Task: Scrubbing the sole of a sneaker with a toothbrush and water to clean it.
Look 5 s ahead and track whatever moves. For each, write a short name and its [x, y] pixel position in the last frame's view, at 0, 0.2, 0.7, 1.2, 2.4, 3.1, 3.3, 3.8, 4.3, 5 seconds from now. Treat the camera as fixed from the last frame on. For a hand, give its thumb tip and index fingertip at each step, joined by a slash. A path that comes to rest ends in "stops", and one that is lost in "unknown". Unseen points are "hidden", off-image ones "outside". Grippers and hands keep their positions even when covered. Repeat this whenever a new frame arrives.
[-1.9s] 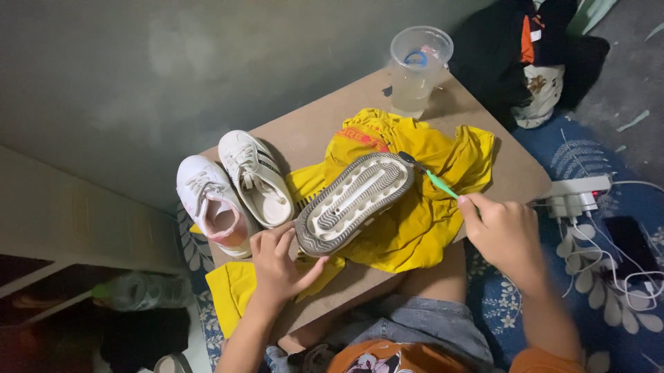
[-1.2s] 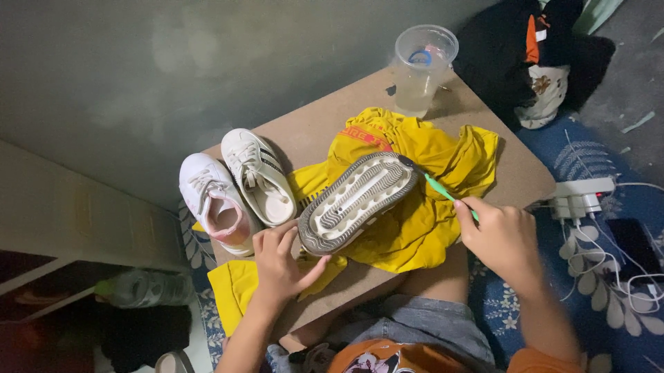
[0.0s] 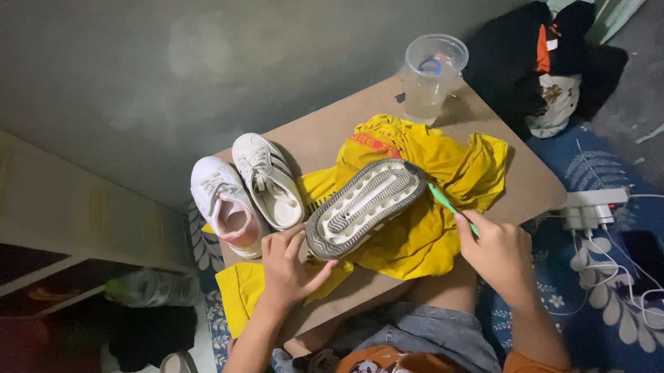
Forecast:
green toothbrush with black head: [441, 198] [438, 198] [429, 208] [442, 200] [456, 49] [447, 65] [475, 39] [420, 211] [400, 234] [389, 244]
right hand: [460, 217]/[463, 221] [458, 220]/[460, 224] [449, 229]/[453, 231] [458, 226]/[463, 227] [483, 31]/[485, 24] [455, 56]/[468, 42] [499, 47]/[504, 37] [436, 244]/[434, 223] [423, 259]/[420, 239] [412, 265]/[410, 247]

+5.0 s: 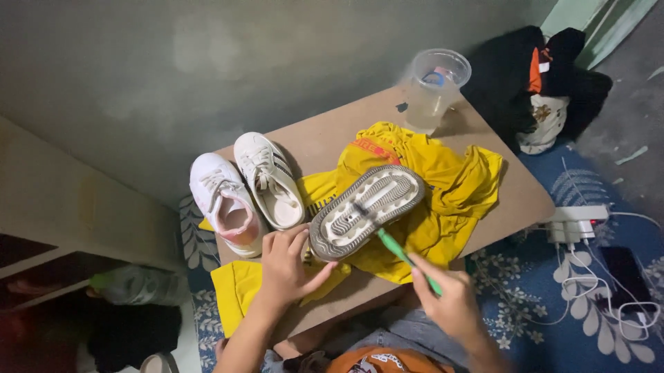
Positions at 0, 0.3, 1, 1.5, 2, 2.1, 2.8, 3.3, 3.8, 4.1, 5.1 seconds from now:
green toothbrush with black head: [393, 247] [391, 250] [397, 252] [424, 208] [406, 238] [416, 222] [498, 43] [451, 87] [409, 228] [417, 223] [405, 241]
right hand: [416, 268]/[414, 251] [415, 273]/[411, 253] [426, 268]/[423, 250] [436, 240]/[437, 226] [433, 263]/[426, 243] [435, 247]/[433, 229] [540, 43]/[551, 46] [465, 76]/[471, 75] [451, 240]/[450, 252] [445, 239]/[443, 255] [429, 265]/[428, 265]

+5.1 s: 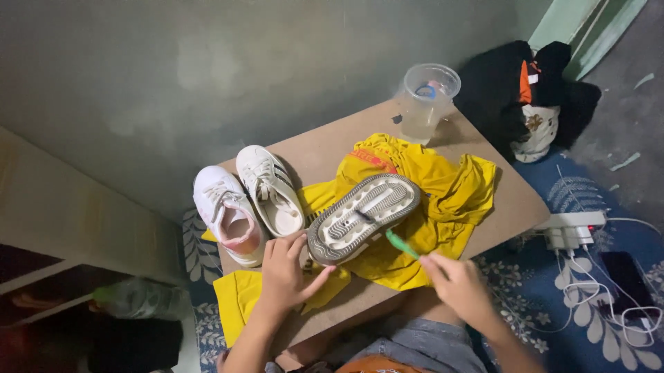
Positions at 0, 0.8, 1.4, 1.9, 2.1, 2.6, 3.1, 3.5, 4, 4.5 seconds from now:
green toothbrush with black head: [399, 243] [408, 230] [421, 217] [395, 253] [421, 212] [407, 243] [436, 210] [427, 215] [424, 219] [423, 220]
left hand: [331, 263]/[304, 232] [333, 265]/[308, 236] [334, 266]/[309, 238] [334, 267]/[308, 239] [334, 268]/[309, 240] [338, 271]/[308, 247] [343, 265]/[310, 249] stops
right hand: [423, 267]/[423, 267] [427, 256]/[430, 262] [438, 241]/[447, 254] [428, 262]/[438, 271] [440, 240]/[450, 254] [434, 265]/[447, 277] [455, 227]/[466, 247] [442, 227]/[455, 254] [437, 237]/[453, 256] [434, 239]/[453, 254]

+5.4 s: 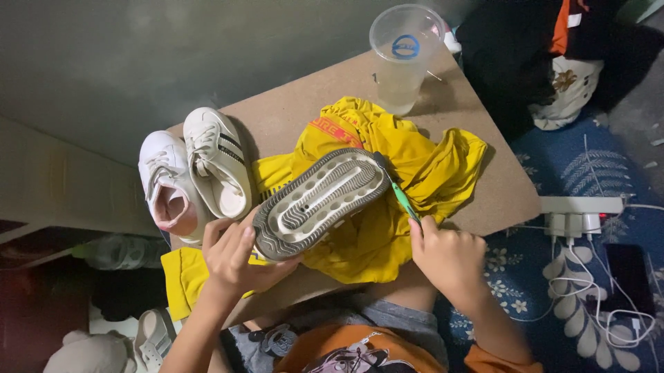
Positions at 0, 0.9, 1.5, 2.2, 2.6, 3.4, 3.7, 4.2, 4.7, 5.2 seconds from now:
green toothbrush with black head: [403, 199] [429, 182] [500, 198] [514, 213] [539, 211] [496, 39] [484, 39] [456, 48] [455, 50] [466, 56]
white sneaker with gray ridged sole: [323, 204] [333, 159] [380, 164] [374, 182] [370, 184] [275, 212] [284, 214] [283, 211] [285, 212] [280, 207]
left hand: [301, 245]/[249, 225] [315, 198]/[275, 133] [358, 178]/[425, 168] [411, 235]/[461, 242] [411, 235]/[454, 240] [270, 251]/[204, 227] [272, 263]/[217, 244] [277, 252]/[214, 231] [269, 265]/[217, 236] [278, 255]/[213, 230]
right hand: [410, 221]/[432, 238] [439, 208]/[451, 224] [515, 236]/[520, 253] [530, 250]/[527, 266] [552, 249]/[551, 265] [528, 55]/[530, 39] [512, 43]/[512, 38] [472, 27]/[476, 31] [479, 13]/[479, 24] [503, 66]/[512, 71]

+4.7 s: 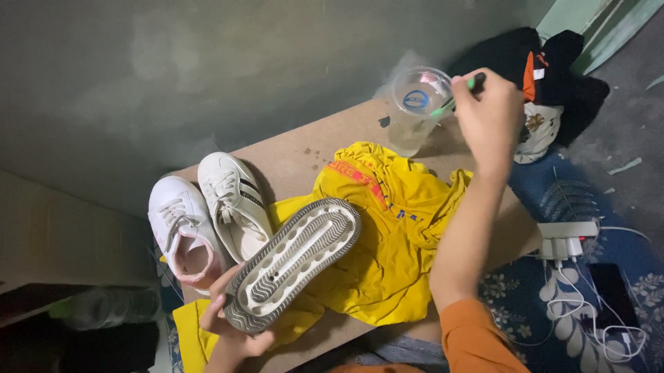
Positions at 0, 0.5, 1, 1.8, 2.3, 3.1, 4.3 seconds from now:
green toothbrush with black head: [441, 110] [450, 115] [434, 145] [343, 296] [379, 263] [357, 273] [346, 267]
white sneaker with gray ridged sole: [292, 265] [286, 261] [301, 259] [305, 260] [309, 259] [312, 255] [279, 260]
left hand: [276, 323]/[224, 298] [284, 311]/[219, 292] [290, 309]/[234, 285] [279, 304]/[240, 283] [256, 295]/[248, 296] [255, 283]/[250, 276] [213, 318]/[171, 353]
right hand: [459, 81]/[459, 89] [484, 124]/[491, 127] [452, 174]/[459, 167] [370, 316]/[366, 298] [392, 295]/[393, 280] [387, 297]/[380, 275] [368, 293]/[366, 276]

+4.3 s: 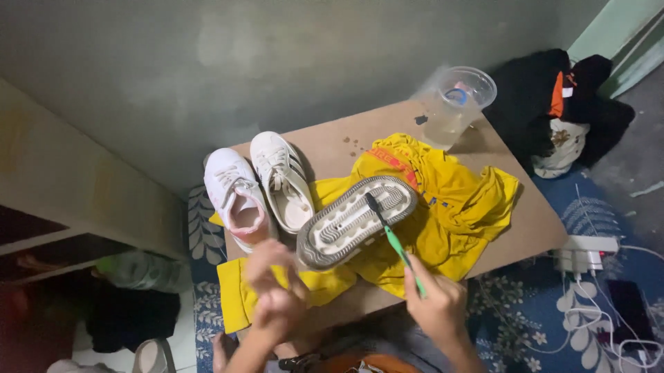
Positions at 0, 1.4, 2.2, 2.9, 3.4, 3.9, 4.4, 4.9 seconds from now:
green toothbrush with black head: [395, 243] [411, 218] [409, 239] [399, 257] [399, 249] [403, 240] [501, 114] [462, 103]
white sneaker with gray ridged sole: [356, 222] [356, 222] [358, 227] [355, 228] [357, 226] [357, 229] [360, 234] [370, 233]
left hand: [287, 266]/[261, 283] [271, 300]/[271, 271] [344, 269]/[301, 238] [340, 275]/[302, 242] [345, 277]/[303, 243] [347, 280]/[304, 246] [348, 282]/[306, 253] [348, 287]/[309, 258]
right hand: [414, 269]/[414, 252] [426, 244]/[427, 230] [424, 268]/[426, 251] [418, 278]/[417, 259] [416, 274]/[415, 256] [418, 269]/[418, 251] [525, 131]/[530, 117] [474, 96]/[482, 86]

